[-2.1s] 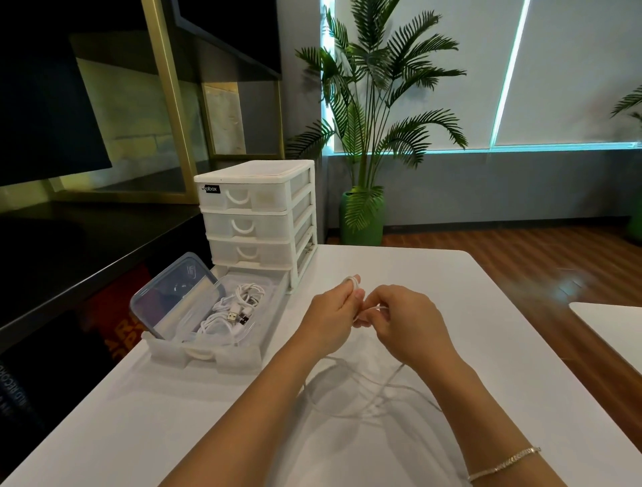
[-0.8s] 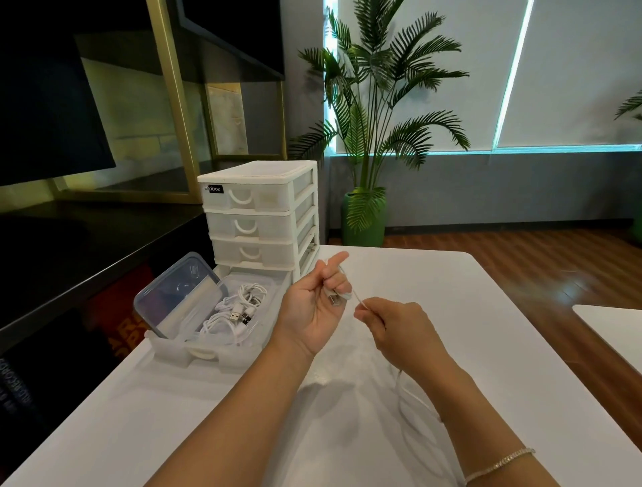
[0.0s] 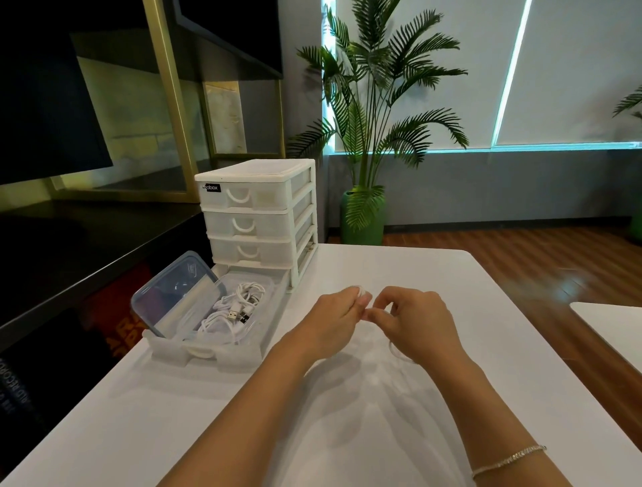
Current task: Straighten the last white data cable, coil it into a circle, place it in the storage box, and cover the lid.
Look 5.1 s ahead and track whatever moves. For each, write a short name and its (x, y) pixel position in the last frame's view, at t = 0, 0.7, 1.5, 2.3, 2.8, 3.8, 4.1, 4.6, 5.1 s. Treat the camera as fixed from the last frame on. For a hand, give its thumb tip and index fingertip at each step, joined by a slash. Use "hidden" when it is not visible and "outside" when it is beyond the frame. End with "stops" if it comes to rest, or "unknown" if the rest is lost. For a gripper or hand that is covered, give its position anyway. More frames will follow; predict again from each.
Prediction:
white data cable: (369, 316) (354, 288) (330, 278) (348, 293) (332, 301) (380, 311) (388, 316) (395, 319) (395, 313)
left hand: (371, 293)/(371, 306) (333, 282)/(322, 301) (308, 242)/(322, 264) (344, 293)/(349, 309) (325, 265)/(341, 269) (380, 315)/(387, 327) (389, 310)/(403, 322) (393, 312)/(393, 293) (402, 295)/(396, 299)
right hand: (358, 300)/(370, 301) (402, 263)/(400, 276) (391, 275)/(392, 275) (384, 272)/(379, 273) (359, 302)/(353, 304) (386, 272)/(382, 282) (393, 267)/(389, 275) (403, 273)/(396, 283) (399, 295)/(392, 300)

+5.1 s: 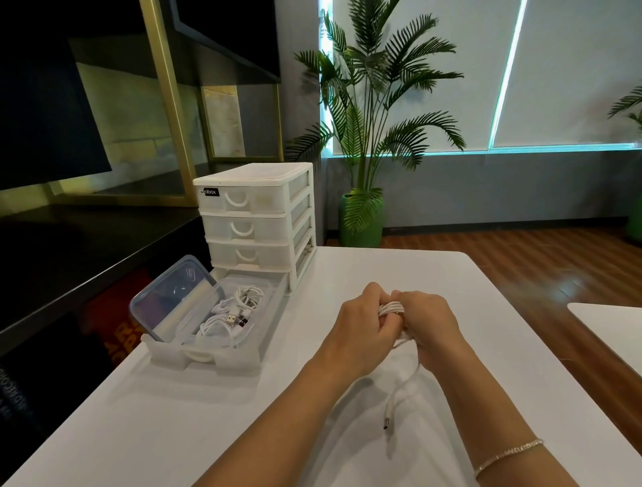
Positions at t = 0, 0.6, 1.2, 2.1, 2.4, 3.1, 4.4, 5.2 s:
white data cable: (393, 315) (362, 314) (360, 303) (369, 306) (363, 303) (338, 294) (362, 297) (367, 303)
left hand: (399, 297)/(394, 302) (353, 290)/(367, 304) (353, 276)/(363, 291) (376, 299)/(380, 293) (384, 287)/(375, 273) (332, 283)/(337, 297) (359, 276)/(379, 282) (370, 285)/(376, 282)
right hand: (396, 298)/(390, 303) (371, 289)/(365, 284) (361, 292)/(359, 297) (406, 257)/(403, 271) (393, 267)/(394, 284) (339, 305)/(354, 281) (372, 290)/(375, 290) (385, 274)/(382, 285)

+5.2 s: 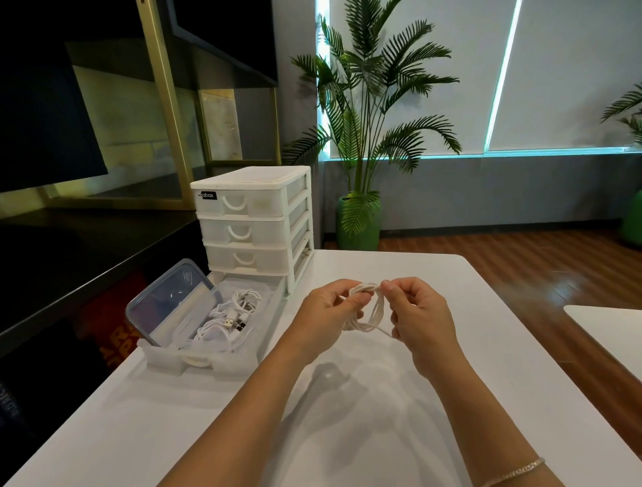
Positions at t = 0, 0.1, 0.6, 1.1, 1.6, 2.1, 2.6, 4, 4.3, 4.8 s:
white data cable: (365, 306) (365, 306) (371, 310) (379, 322) (373, 327) (364, 316) (369, 308) (354, 313) (365, 324) (375, 332)
left hand: (368, 289)/(374, 286) (367, 286)/(370, 282) (374, 291)/(384, 295) (387, 310)/(383, 293) (372, 299)/(365, 299) (363, 298)/(366, 296) (369, 292)/(362, 280) (368, 313)/(361, 301) (377, 326)/(369, 309) (385, 316)/(376, 306)
right hand: (383, 277)/(380, 289) (382, 279)/(377, 292) (387, 270)/(382, 286) (385, 278)/(376, 293) (372, 287)/(373, 283) (369, 299)/(366, 298) (372, 296)/(372, 292) (382, 283)/(379, 284) (382, 283)/(393, 273) (383, 289)/(403, 276)

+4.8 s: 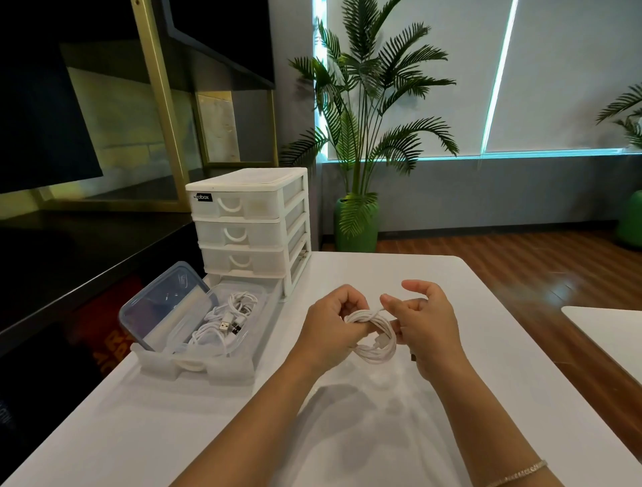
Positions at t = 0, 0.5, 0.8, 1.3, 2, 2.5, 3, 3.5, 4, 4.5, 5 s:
white data cable: (372, 334) (363, 326) (350, 318) (357, 320) (363, 307) (358, 318) (361, 330) (366, 317) (351, 311) stops
left hand: (383, 318)/(373, 309) (364, 299)/(361, 297) (348, 294)/(346, 298) (371, 295)/(358, 298) (367, 305)/(357, 297) (361, 302)/(355, 297) (372, 318)/(363, 313) (374, 301)/(361, 296) (355, 287)/(337, 291) (361, 295)/(352, 295) (362, 291)/(366, 295)
right hand: (380, 291)/(400, 278) (370, 287)/(380, 284) (354, 308)/(365, 297) (368, 303)/(362, 302) (370, 293)/(361, 310) (377, 285)/(380, 314) (375, 291)/(392, 282) (368, 307)/(363, 308) (351, 312)/(363, 294) (363, 305)/(363, 306) (358, 304)/(355, 302)

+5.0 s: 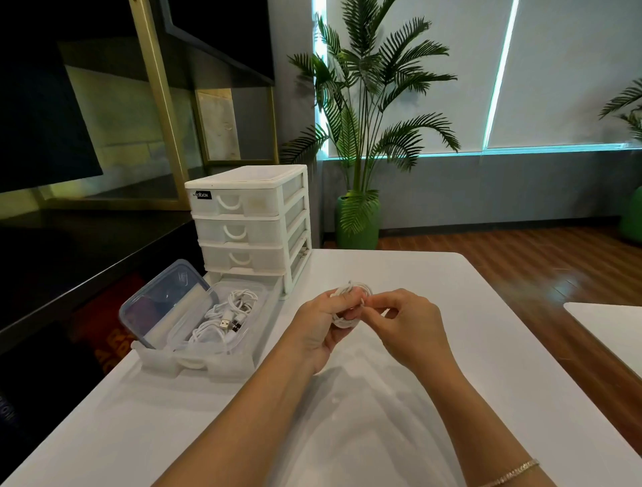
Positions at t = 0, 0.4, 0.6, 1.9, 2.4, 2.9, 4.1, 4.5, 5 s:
left hand: (362, 288)/(366, 292) (362, 291)/(362, 286) (358, 298)/(363, 291) (369, 315)/(356, 301) (372, 307)/(365, 306) (369, 305)/(364, 308) (370, 308)/(370, 303) (374, 308)/(367, 296) (364, 309)/(353, 284)
right hand: (358, 301)/(355, 299) (368, 307)/(363, 314) (368, 309)/(363, 315) (363, 300)/(361, 302) (370, 299)/(364, 302) (366, 297)/(364, 298) (380, 294)/(374, 291) (367, 296)/(363, 291) (361, 298)/(368, 291)

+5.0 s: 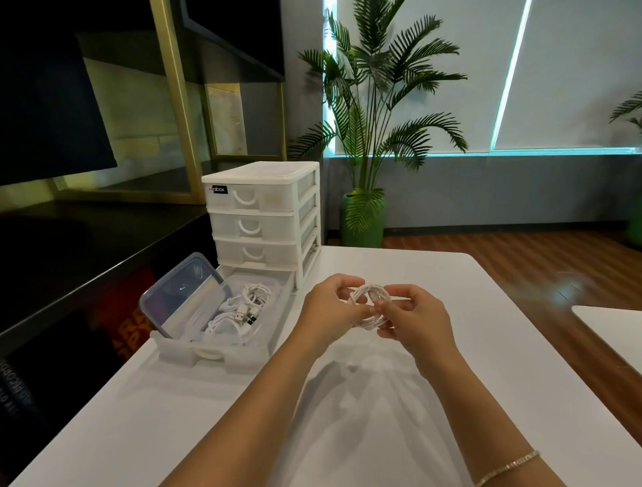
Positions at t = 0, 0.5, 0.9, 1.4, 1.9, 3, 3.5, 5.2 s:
white data cable: (370, 306) (232, 289) (208, 310) (212, 319) (220, 318) (207, 322) stops
clear box lid with blue-gray rim: (185, 295) (185, 295) (185, 295) (185, 295) (185, 295) (233, 278) (241, 298) (236, 304)
left hand: (377, 306)/(367, 281) (245, 276)/(245, 262) (222, 306)/(233, 298) (226, 324)/(232, 313) (228, 325)/(243, 314) (242, 269)/(239, 255) (271, 298)/(262, 276) (195, 294)/(189, 296)
right hand: (375, 295)/(382, 289) (258, 290)/(268, 286) (237, 304)/(244, 308) (238, 309)/(248, 304) (244, 314)/(254, 306) (270, 293)/(276, 302) (265, 290)/(274, 303) (257, 307)/(263, 299)

